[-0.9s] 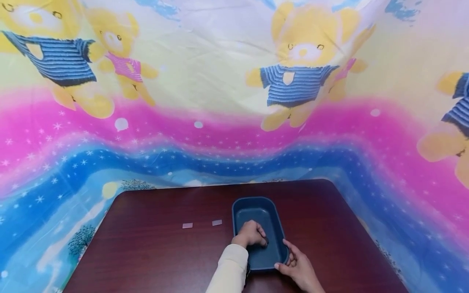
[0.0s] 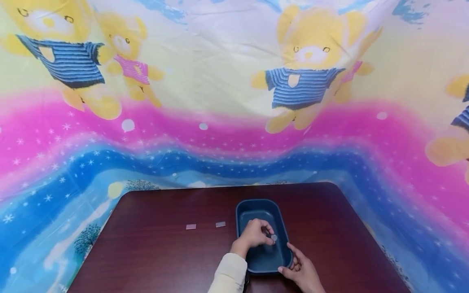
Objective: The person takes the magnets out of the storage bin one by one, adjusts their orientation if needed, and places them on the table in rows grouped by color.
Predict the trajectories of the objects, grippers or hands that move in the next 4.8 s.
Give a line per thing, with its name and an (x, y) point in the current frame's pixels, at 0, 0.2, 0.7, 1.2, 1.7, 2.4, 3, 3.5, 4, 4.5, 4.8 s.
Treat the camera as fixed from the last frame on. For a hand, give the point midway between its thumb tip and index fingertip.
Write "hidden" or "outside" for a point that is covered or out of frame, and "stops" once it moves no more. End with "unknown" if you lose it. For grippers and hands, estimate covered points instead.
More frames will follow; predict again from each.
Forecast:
round gray magnet: (274, 238) (274, 239) (262, 244) (245, 241) (228, 243) (221, 252) stops
left hand: (277, 240) (276, 241) (264, 246) (247, 244) (229, 246) (221, 255) (223, 257) (223, 245) (237, 234) (251, 230) (260, 231)

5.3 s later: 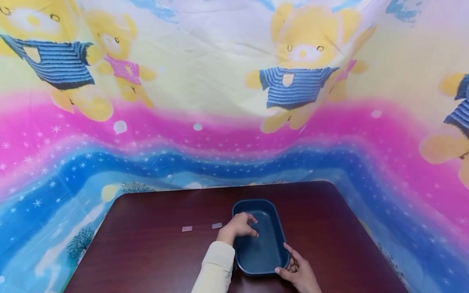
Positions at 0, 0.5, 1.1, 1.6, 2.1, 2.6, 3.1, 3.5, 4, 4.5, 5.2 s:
round gray and brown magnet: hidden hidden hidden hidden (260, 244) (263, 243) (264, 237) (264, 237) (261, 239) (250, 241) (228, 246)
left hand: (260, 230) (258, 240) (262, 237) (264, 240) (264, 243) (267, 241) (267, 234) (266, 236) (265, 241) (254, 244) (231, 249)

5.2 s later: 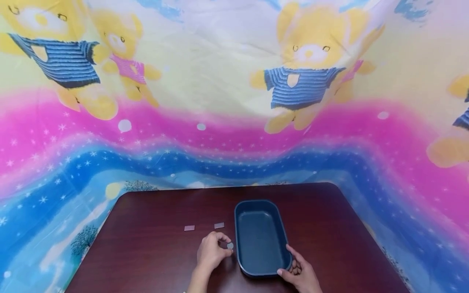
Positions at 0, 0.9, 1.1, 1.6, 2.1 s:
round gray and brown magnet: (230, 246) (198, 252) (193, 254) (186, 256) (187, 256)
left hand: (233, 249) (201, 256) (196, 257) (188, 259) (190, 258)

